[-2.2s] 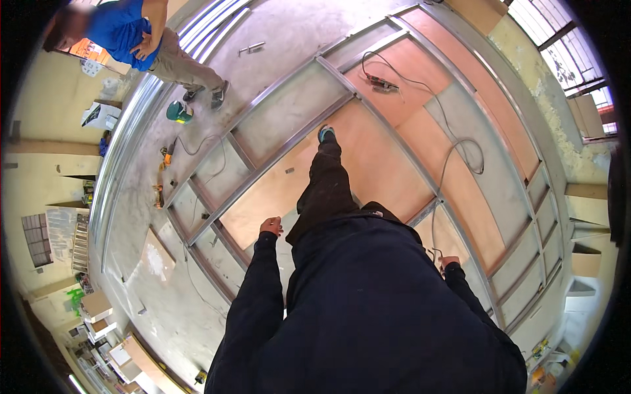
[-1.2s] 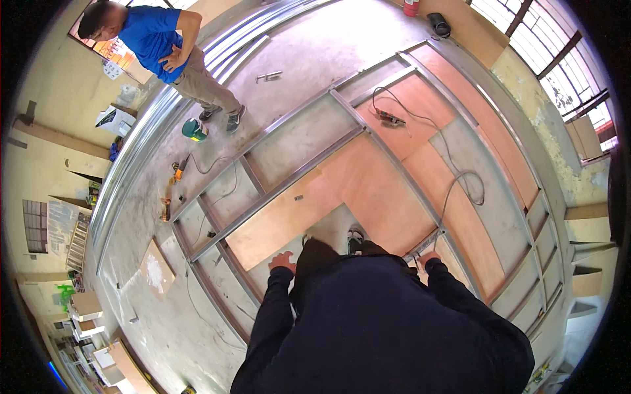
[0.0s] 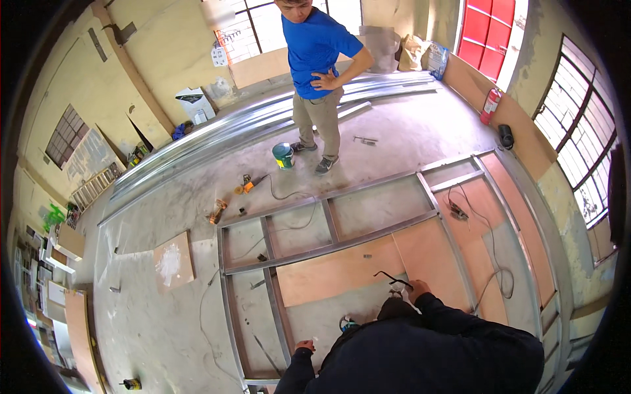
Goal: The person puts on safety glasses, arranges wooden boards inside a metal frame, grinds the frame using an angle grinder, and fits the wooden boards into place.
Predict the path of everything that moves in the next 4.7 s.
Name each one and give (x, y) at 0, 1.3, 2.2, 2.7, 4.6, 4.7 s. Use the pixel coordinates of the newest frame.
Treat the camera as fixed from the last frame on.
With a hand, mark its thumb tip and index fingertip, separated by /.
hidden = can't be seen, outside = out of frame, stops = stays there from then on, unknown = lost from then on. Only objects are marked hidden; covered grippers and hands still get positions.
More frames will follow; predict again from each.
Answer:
clear safety glasses with black arms: (397, 285) (410, 254) (416, 263) (418, 243) (356, 299) (357, 297)
left hand: (312, 338)/(313, 341) (352, 319)/(349, 322) (357, 323)/(352, 326) (349, 324)/(345, 325) (364, 304)/(352, 303) (365, 302)/(354, 301)
right hand: (407, 287)/(408, 287) (411, 255)/(413, 254) (422, 261)/(424, 257) (426, 234)/(429, 234) (351, 302)/(353, 296) (352, 299)/(355, 293)

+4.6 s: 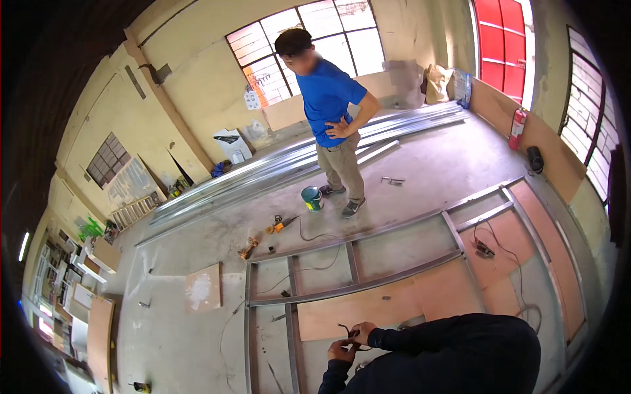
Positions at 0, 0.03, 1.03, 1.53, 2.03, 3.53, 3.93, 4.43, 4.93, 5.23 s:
clear safety glasses with black arms: (352, 339) (353, 338) (365, 338) (370, 346) (384, 331) (309, 376) (324, 382) (333, 382) (403, 304) (425, 298)
left hand: (358, 345)/(347, 343) (359, 343)/(349, 341) (360, 336)/(354, 337) (353, 346)/(349, 346) (360, 323)/(356, 323) (298, 385)/(295, 383) (300, 388)/(301, 386) outside outside outside
right hand: (346, 341)/(350, 336) (348, 339)/(352, 334) (358, 193)/(363, 186) (406, 330)/(414, 326) (387, 308)/(387, 313) (381, 349)/(379, 336) (328, 359)/(329, 357) (325, 356)/(330, 356) (404, 294)/(405, 292) (429, 290)/(432, 290)

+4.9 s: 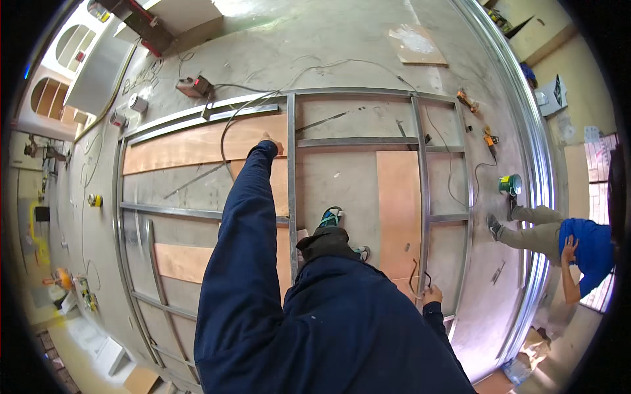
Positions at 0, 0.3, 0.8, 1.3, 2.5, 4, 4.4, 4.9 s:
clear safety glasses with black arms: (416, 284) (411, 303) (418, 302) (410, 294) (398, 288) (403, 183) (403, 142) (417, 156)
left hand: (277, 156)/(276, 153) (275, 154)/(275, 154) (321, 161)/(322, 154) (365, 182)/(366, 173) (332, 229)/(329, 226) (269, 182)/(269, 178) (267, 168)/(265, 168) (256, 170)/(257, 172)
right hand: (426, 288)/(426, 288) (417, 309)/(415, 311) (420, 309)/(420, 307) (411, 301)/(410, 303) (405, 294)/(406, 294) (409, 187)/(409, 191) (411, 146)/(410, 150) (417, 160)/(418, 161)

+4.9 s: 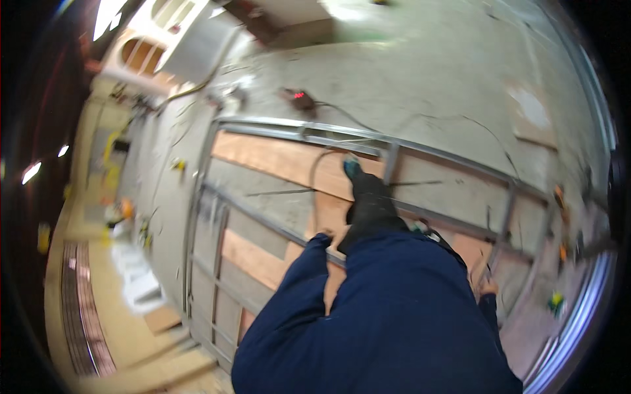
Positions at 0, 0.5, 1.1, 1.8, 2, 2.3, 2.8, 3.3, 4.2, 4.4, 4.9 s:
clear safety glasses with black arms: (482, 272) (478, 242) (375, 296) (383, 383) outside outside (406, 392) outside (516, 376) (537, 367) (536, 348)
left hand: (335, 230)/(335, 232) (382, 250)/(381, 244) (357, 294)/(357, 278) (394, 363)/(398, 359) outside/(398, 390) outside (373, 327)/(384, 318) (398, 277)/(394, 278) (395, 372)/(391, 367) (406, 383)/(403, 379) outside
right hand: (480, 277)/(481, 277) (485, 258)/(485, 253) (397, 304)/(399, 300) outside/(412, 392) outside outside outside outside (512, 381)/(513, 381) (530, 371)/(530, 372) (535, 351)/(537, 348)

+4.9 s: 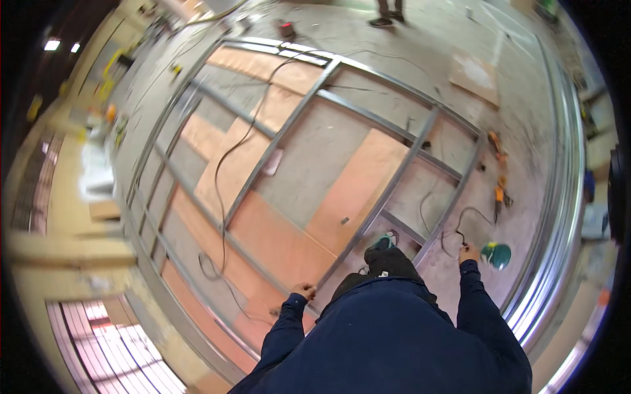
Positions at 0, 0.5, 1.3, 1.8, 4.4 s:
clear safety glasses with black arms: (461, 242) (407, 262) (432, 359) outside hidden
left hand: (316, 286)/(315, 286) (348, 324)/(346, 324) (410, 366)/(410, 362) outside unknown
right hand: (461, 246)/(463, 244) (424, 258)/(422, 253) (444, 338)/(439, 336) (415, 390)/(412, 386) unknown

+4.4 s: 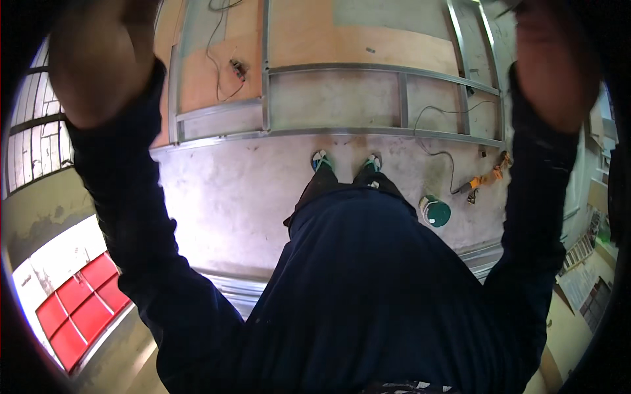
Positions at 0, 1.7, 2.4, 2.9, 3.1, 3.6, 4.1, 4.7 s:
wide plywood board: (301, 28) (301, 28) (301, 28) (301, 28) (301, 28) (301, 28) (309, 45) (309, 43)

